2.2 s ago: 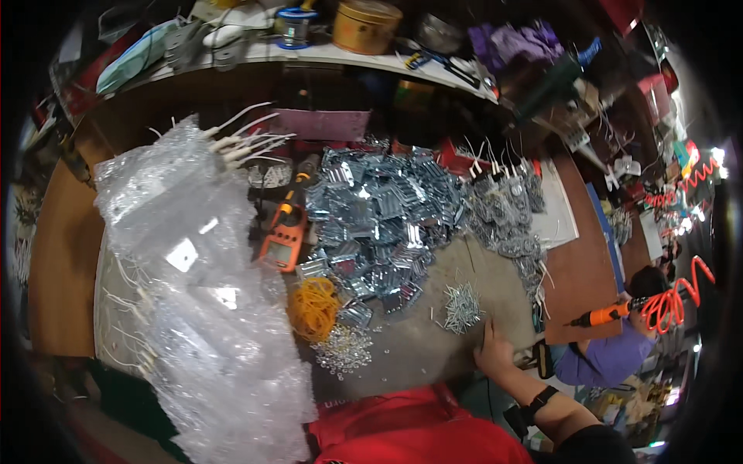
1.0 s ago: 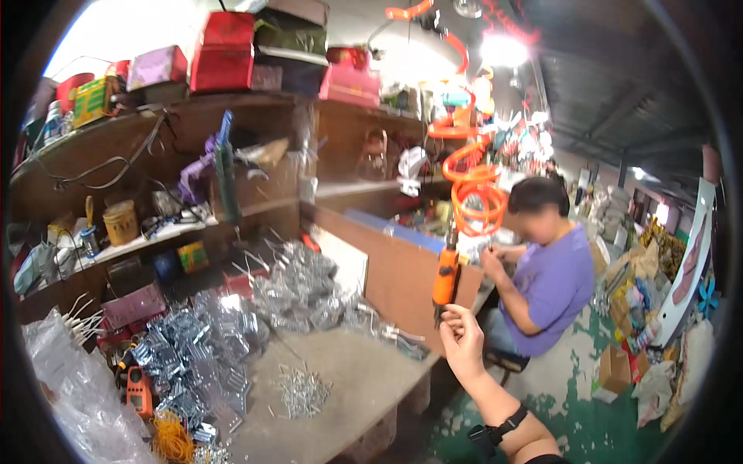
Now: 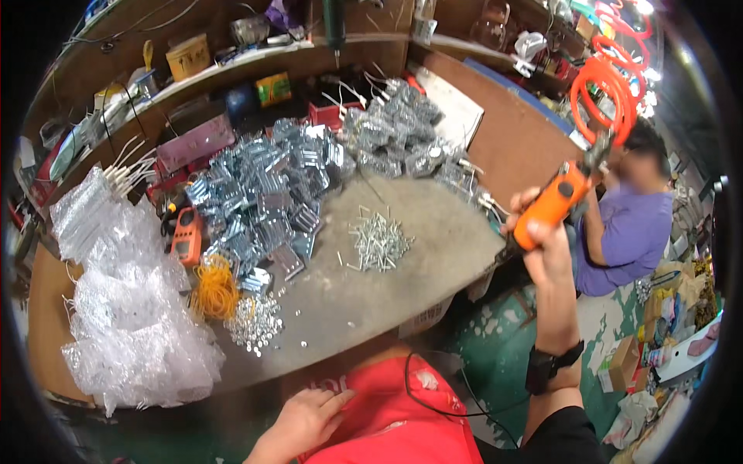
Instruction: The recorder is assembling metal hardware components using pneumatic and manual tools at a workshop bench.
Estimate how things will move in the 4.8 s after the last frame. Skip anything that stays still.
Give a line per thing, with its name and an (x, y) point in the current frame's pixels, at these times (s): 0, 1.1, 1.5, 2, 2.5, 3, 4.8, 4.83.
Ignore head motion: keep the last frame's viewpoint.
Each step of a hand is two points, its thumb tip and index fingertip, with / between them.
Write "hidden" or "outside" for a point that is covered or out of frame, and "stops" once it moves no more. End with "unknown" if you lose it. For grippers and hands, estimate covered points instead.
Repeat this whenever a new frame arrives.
orange pneumatic screwdriver: (550, 206) (479, 348) (480, 360) (457, 376) (461, 374) (459, 374) (492, 398) (492, 394)
orange coiled air hose: (608, 75) (584, 194) (491, 176) (645, 191) (604, 209) (579, 221) (512, 254) (540, 239)
left hand: (341, 416)/(351, 396) (585, 170)/(564, 149) (489, 92)/(490, 82) unknown
right hand: (531, 225)/(528, 196) (475, 366)/(475, 347) (474, 372)/(475, 351) (458, 390)/(457, 373) (460, 389)/(457, 372) (457, 389)/(458, 372) (478, 399)/(485, 398) (478, 396)/(485, 394)

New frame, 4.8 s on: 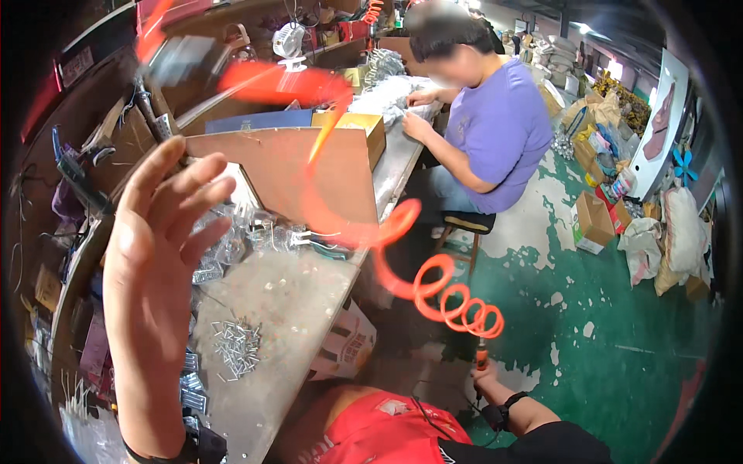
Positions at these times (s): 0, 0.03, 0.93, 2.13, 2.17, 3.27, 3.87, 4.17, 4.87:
orange pneumatic screwdriver: (481, 361) (477, 358) (432, 334) (357, 365) (355, 365) (533, 319) (325, 233) (311, 243) hidden
orange coiled air hose: (392, 238) (408, 206) (396, 225) (263, 252) (262, 249) (514, 158) (183, 190) (218, 183) (166, 308)
left hand: (125, 205)/(185, 149) (142, 221)/(184, 149) (286, 384)/(285, 363) (322, 364)/(303, 371) (320, 364)/(301, 370) (271, 445)/(265, 447) outside unknown
right hand: (468, 371)/(476, 364) (465, 370)/(472, 362) (420, 352)/(420, 335) (333, 395)/(317, 377) (331, 395)/(316, 378) (515, 335)/(518, 323) (325, 266)/(311, 241) (313, 268)/(301, 247) unknown

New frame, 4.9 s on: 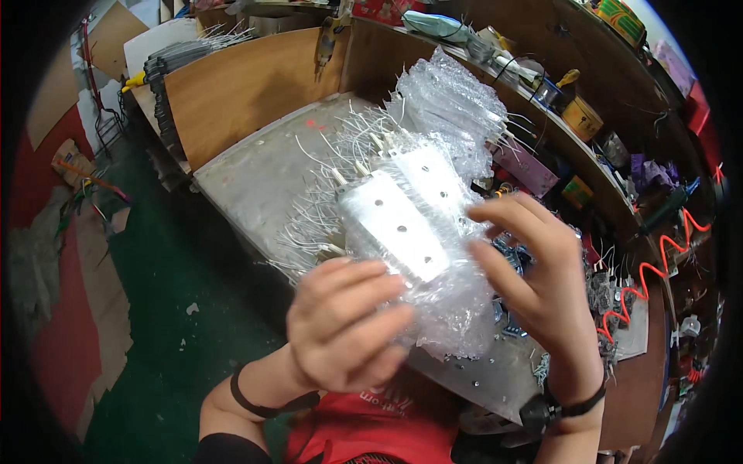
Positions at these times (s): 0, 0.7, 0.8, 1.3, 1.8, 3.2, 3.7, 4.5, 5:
bubble-wrapped metal plate with two white wires: hidden (511, 237) (590, 272) (508, 372) (487, 366) (506, 406) (497, 417) (495, 375) (492, 392)
ribbed metal bracket: hidden hidden hidden (516, 324) (516, 324) (524, 378) (512, 416) (497, 334) (502, 348)
left hand: (407, 345)/(414, 305) (359, 291)/(356, 264) (364, 315)/(362, 290) (507, 399)/(506, 335) (509, 354)/(505, 327) (529, 390)/(524, 392) (513, 419)/(509, 411) (508, 342)/(501, 349) (505, 352)/(507, 365)
right hand: (486, 250)/(492, 221) (526, 244)/(511, 191) (621, 271)/(571, 229) (530, 359)/(496, 371) (517, 351)/(519, 342) (537, 371)/(544, 370) (567, 391)/(544, 375) (557, 334)/(560, 328) (553, 349)/(554, 341)

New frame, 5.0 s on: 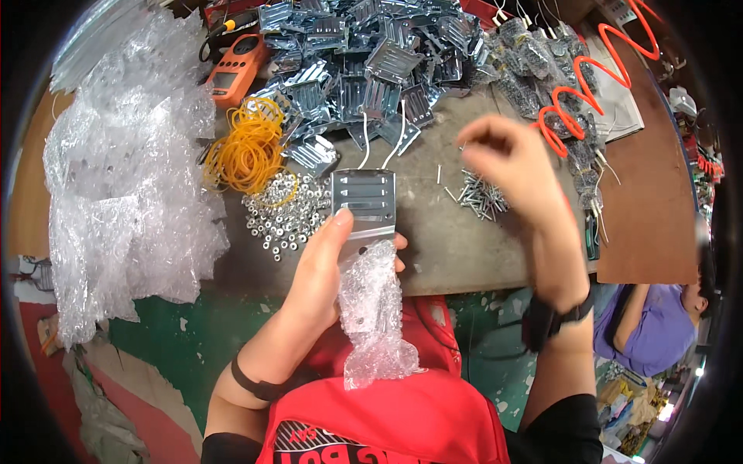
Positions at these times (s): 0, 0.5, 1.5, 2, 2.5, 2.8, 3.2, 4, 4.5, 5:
orange coiled air hose: (590, 81) (590, 81) (590, 81) (590, 81) (590, 81) (590, 81) (590, 81) (590, 81) (590, 81) (598, 110)
bubble-wrapped metal plate with two white wires: (370, 278) (400, 289) (424, 269) (427, 268) (430, 270) (428, 269) (429, 271) (408, 290) (400, 289) (401, 291)
ribbed metal bracket: (363, 197) (407, 209) (435, 198) (441, 195) (444, 195) (441, 196) (444, 195) (412, 216) (398, 219) (394, 222)
ribbed metal bracket: hidden hidden hidden hidden (412, 159) (402, 209) (419, 192) (400, 217) (385, 218) (381, 222)
silver screw: (462, 146) (419, 232) (420, 215) (423, 212) hidden hidden hidden hidden hidden hidden
left hand: (348, 209)/(386, 220) (384, 219)/(420, 233) (442, 261)/(414, 238) (385, 79)/(391, 74) (389, 181)/(388, 166) (381, 201)/(392, 182) (392, 180)/(395, 170) (407, 279)/(401, 232) (410, 283)/(404, 235) (400, 285)/(396, 237)
right hand: (470, 157)/(466, 143) (443, 249)/(440, 229) (411, 276)/(452, 207) (431, 262)/(460, 202) (433, 266)/(458, 202) (435, 265)/(455, 202) (438, 260)/(457, 199) (407, 294)/(435, 224) (465, 284)/(479, 219) (558, 241)/(572, 210)

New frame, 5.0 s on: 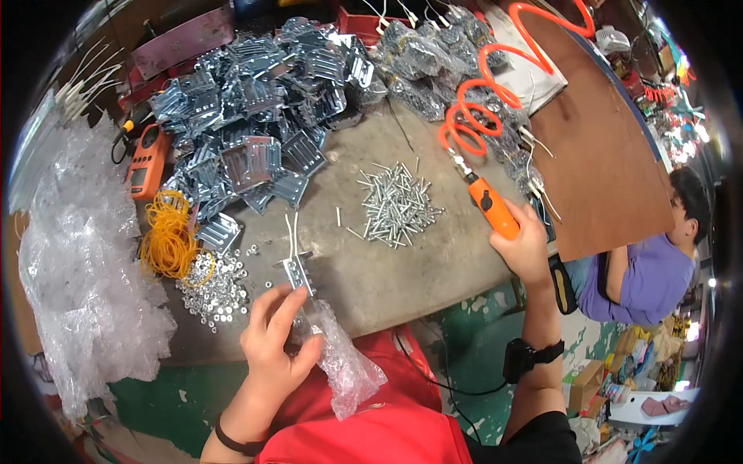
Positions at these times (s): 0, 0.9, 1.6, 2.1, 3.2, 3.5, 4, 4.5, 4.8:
orange pneumatic screwdriver: (495, 210) (436, 240) (430, 244) stops
orange coiled air hose: (499, 81) (523, 179) (512, 182) (500, 183) (500, 198) (500, 194) (502, 200) (503, 188) (499, 183)
ribbed metal bracket: (291, 276) (303, 272) (308, 273) (312, 281) stops
left hand: (322, 333)/(301, 291) (331, 328)/(302, 292) (332, 330)/(305, 291) (338, 337)/(309, 296) (250, 317)/(248, 315) (244, 315)/(243, 307) (247, 315)/(241, 309) (301, 306)/(295, 297) (306, 309)/(299, 298)
right hand: (499, 233)/(507, 196) (452, 221)/(433, 207) (456, 225)/(435, 210) (451, 227)/(433, 208) (453, 224)/(434, 206) (451, 224)/(432, 206) (449, 223)/(433, 207) (451, 223)/(432, 208) (453, 228)/(433, 210)

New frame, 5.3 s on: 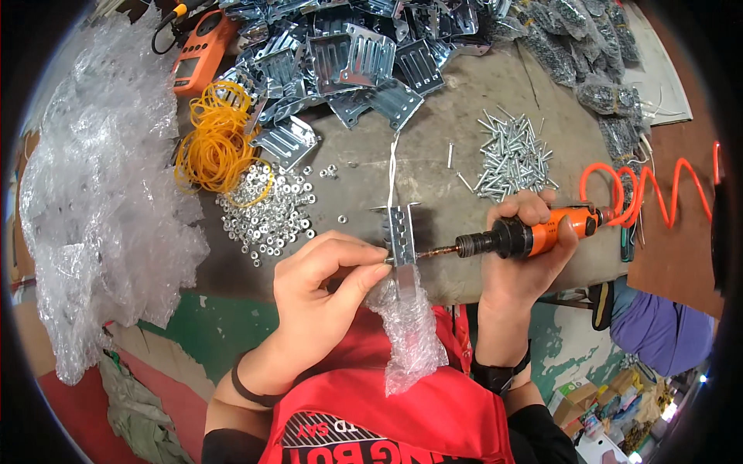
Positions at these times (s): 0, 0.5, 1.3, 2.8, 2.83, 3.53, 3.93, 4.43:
orange coiled air hose: (644, 194) (639, 193) (653, 194) (644, 215) (644, 214) (655, 213) (658, 223) (645, 207)
bubble-wrapped metal plate with two white wires: (405, 304) (408, 306) (404, 305) (407, 323) (408, 322) (412, 317) (413, 315) (403, 318)
ribbed metal bracket: (404, 234) (408, 234) (395, 233) (406, 266) (405, 266) (413, 254) (412, 254) (393, 260)
ribbed metal bracket: (394, 235) (398, 236) (386, 234) (398, 266) (397, 266) (398, 250) (398, 251) (385, 261)
left hand: (383, 269)/(376, 255) (391, 268)/(386, 260) (400, 282)/(371, 243) (400, 325)/(386, 273) (389, 319)/(375, 273) (372, 267)/(366, 261) (374, 282)/(373, 276) (366, 283)/(368, 277)
right hand: (571, 225)/(555, 194) (573, 229)/(560, 203) (577, 225)/(559, 184) (560, 224)/(539, 200) (560, 223)/(539, 200) (561, 218)/(541, 196) (562, 217)/(543, 195) (559, 223)/(539, 207)

